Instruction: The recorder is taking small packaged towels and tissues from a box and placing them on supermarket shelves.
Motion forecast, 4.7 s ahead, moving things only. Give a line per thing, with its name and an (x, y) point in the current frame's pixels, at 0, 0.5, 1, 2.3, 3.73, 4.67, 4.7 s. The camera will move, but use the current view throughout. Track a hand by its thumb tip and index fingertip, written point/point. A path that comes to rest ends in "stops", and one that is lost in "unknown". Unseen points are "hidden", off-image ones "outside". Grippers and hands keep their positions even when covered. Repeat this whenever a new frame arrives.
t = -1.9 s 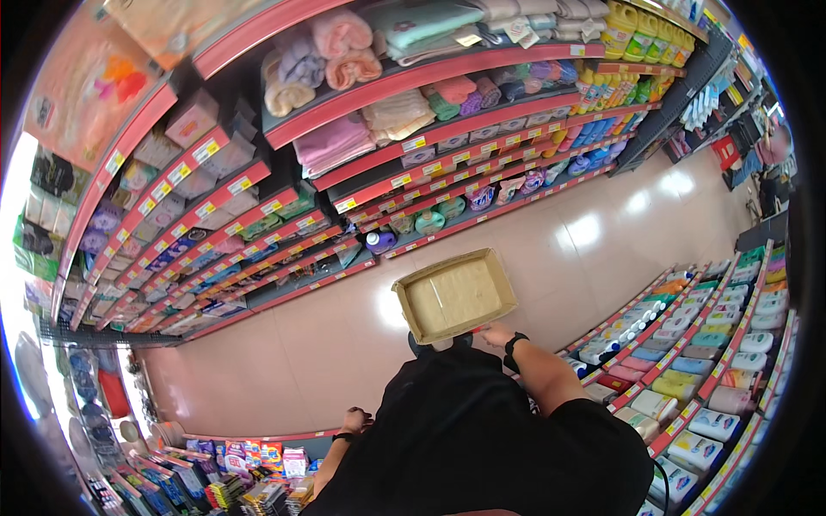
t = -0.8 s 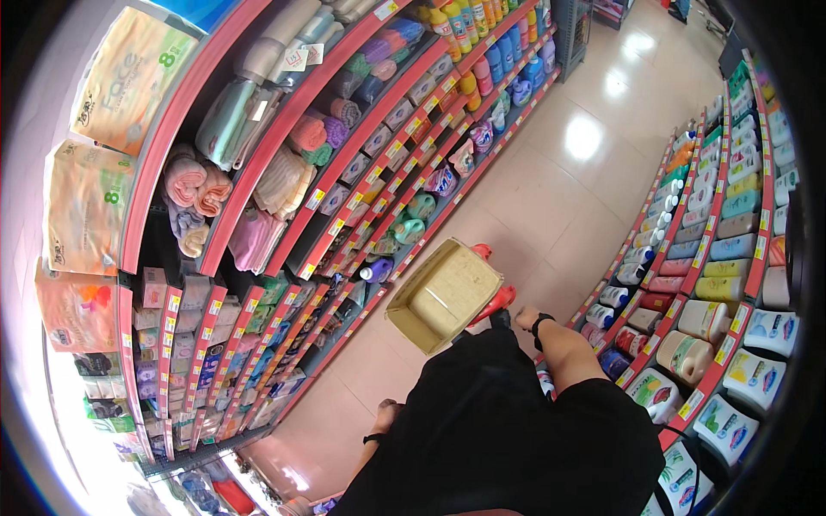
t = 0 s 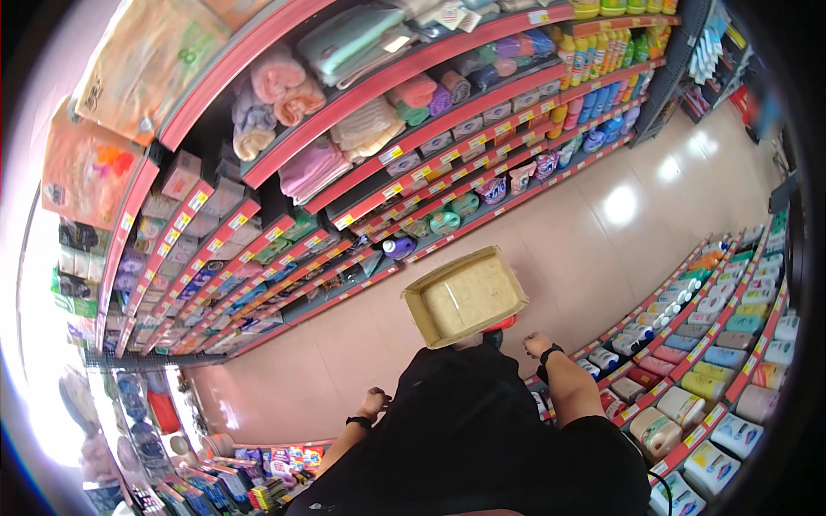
left hand: (385, 397)/(387, 393) (363, 382)/(368, 379) (344, 356)/(349, 355) (352, 358)/(356, 359) (380, 341)/(383, 337) (301, 189)/(295, 192) (301, 187)/(294, 190)
right hand: (524, 343)/(524, 343) (497, 344)/(499, 344) (487, 356)/(491, 353) (500, 325)/(502, 325) (489, 272)/(493, 273) (417, 194)/(418, 192) (402, 186)/(402, 183)

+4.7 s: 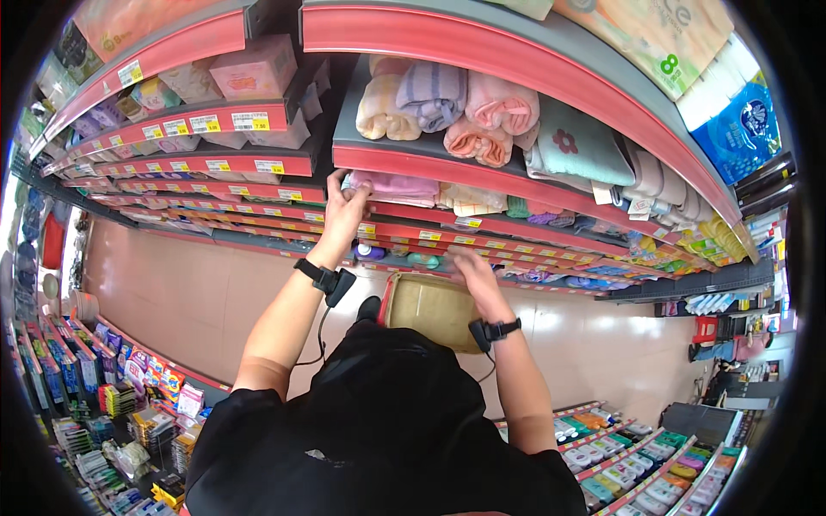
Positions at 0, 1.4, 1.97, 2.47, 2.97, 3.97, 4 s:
pink folded towel with tag: (394, 184) (386, 221) (413, 288) (429, 332) (415, 302) stops
left hand: (368, 185)/(352, 174) (358, 242)/(363, 225) (393, 300)/(394, 280) (409, 333)/(404, 330) (398, 319)/(393, 311) (367, 186)/(358, 179) (367, 184)/(359, 179)
right hand: (457, 259)/(453, 249) (430, 244)/(424, 234) (431, 302)/(434, 287) (437, 343)/(446, 333) (445, 335)/(456, 325) (427, 211)/(432, 188) (428, 210)/(432, 189)

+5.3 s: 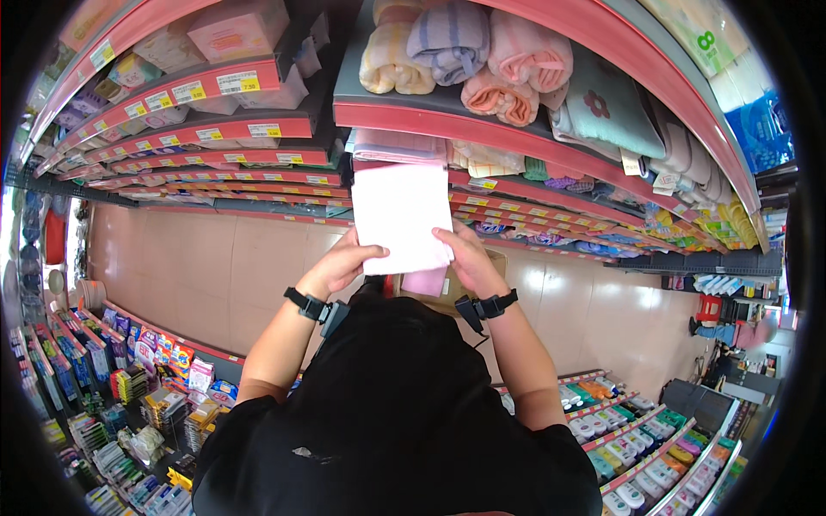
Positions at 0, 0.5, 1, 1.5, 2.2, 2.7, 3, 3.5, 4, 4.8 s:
pink folded towel: (403, 218) (431, 286) (435, 274) (426, 265) stops
pale pink towel with white border: (400, 143) (400, 143) (400, 143) (400, 143) (412, 148) (411, 148) (410, 148) (389, 163) (406, 233) (441, 300)
left hand: (384, 248)/(389, 225) (422, 288)/(420, 277) (416, 285)/(412, 276) (383, 220)/(387, 222) (373, 144)/(355, 137) (381, 127)/(375, 119) (377, 123)/(382, 114) (360, 164)/(368, 162) (387, 250)/(397, 230) (425, 309)/(415, 297)
right hand: (440, 227)/(434, 216) (447, 298)/(444, 289) (457, 300)/(464, 291) (457, 261)/(457, 254) (454, 192)/(456, 167) (433, 202)/(433, 183) (432, 215)/(432, 196) (425, 234)/(426, 216) (458, 225)/(419, 227) (455, 311)/(454, 299)

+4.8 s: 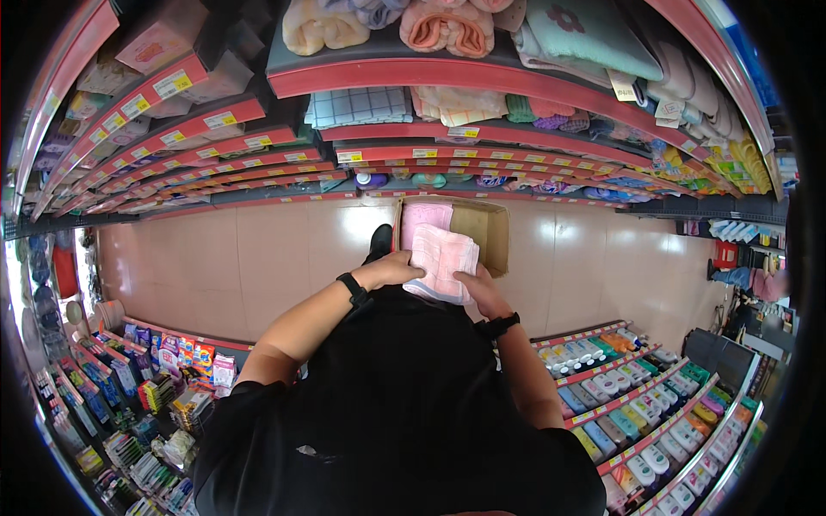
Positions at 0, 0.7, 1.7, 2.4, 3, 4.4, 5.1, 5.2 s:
pale pink towel with white border: (441, 263) (424, 230) (424, 230) (424, 230) hidden hidden hidden hidden
light blue checked towel: (360, 107) (360, 107) (373, 107) (352, 124) (427, 216) (420, 225) stops
left hand: (423, 274)/(414, 262) (376, 234)/(377, 236) (338, 108)/(321, 95) (339, 127)/(340, 114) (422, 246)/(425, 204) (390, 241)/(390, 241) (346, 125)/(324, 102) (345, 127)/(327, 100)
right hand: (456, 273)/(454, 260) (461, 261)/(464, 253) (453, 257)/(455, 247) (448, 257)/(450, 248) (482, 215)/(436, 222) (459, 259)/(459, 252) (448, 251)/(447, 243) (447, 251)/(446, 243)

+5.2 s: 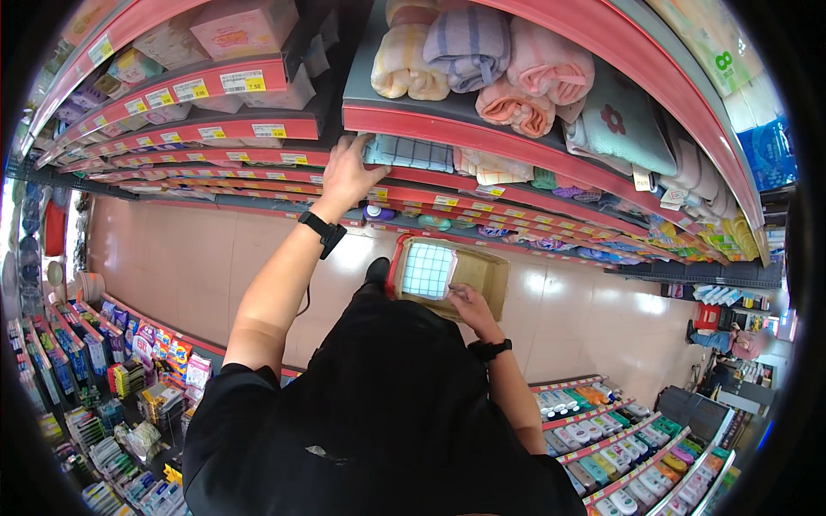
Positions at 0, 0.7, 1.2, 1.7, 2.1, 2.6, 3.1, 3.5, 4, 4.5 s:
light blue checked towel: (409, 152) (396, 168) (397, 186) (426, 283) (445, 312) (472, 289) stops
cream white small towel: (494, 166) (494, 166) (494, 166) (494, 166) (494, 166) (494, 166) (494, 166) (512, 162) (468, 137) (468, 134)
left hand: (382, 165)/(369, 134) (365, 194)/(365, 184) (364, 234)/(364, 224) (396, 282)/(387, 279) (427, 301)/(419, 306) (403, 294)/(399, 290) (433, 206)/(432, 207) (507, 173)/(515, 153) (480, 129)/(489, 118) (486, 136)/(487, 123)
right hand: (451, 295)/(450, 287) (445, 285)/(442, 276) (450, 200)/(435, 198) (441, 287)/(436, 282) (455, 316)/(450, 315) (459, 310)/(461, 305) (451, 304)/(453, 300) (456, 316)/(456, 309) (463, 326)/(463, 318) (462, 321)/(462, 315)

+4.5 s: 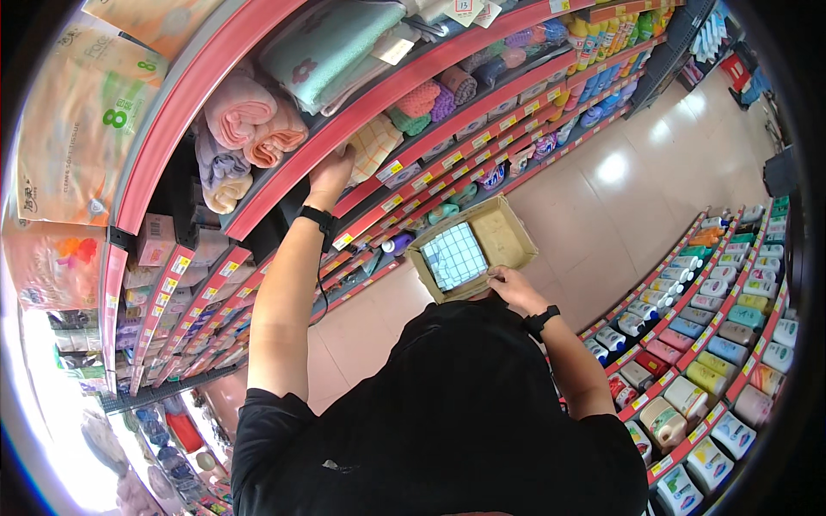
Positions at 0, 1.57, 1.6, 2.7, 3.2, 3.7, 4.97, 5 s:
cream white small towel: (343, 152) (449, 257) (449, 255) (452, 266) (441, 251) stops
left hand: (347, 144)/(344, 133) (440, 281)/(424, 252) (435, 274)/(414, 248) (425, 263)/(431, 256) (401, 296)/(402, 293) (369, 168)/(366, 160) (367, 193)/(362, 169) (369, 195)/(362, 171)
right hand: (490, 281)/(491, 274) (464, 252)/(453, 251) (465, 252)/(454, 250) (473, 272)/(468, 263) (486, 273)/(481, 272) (474, 270)/(470, 269) (467, 264)/(461, 262) (461, 260)/(455, 258)

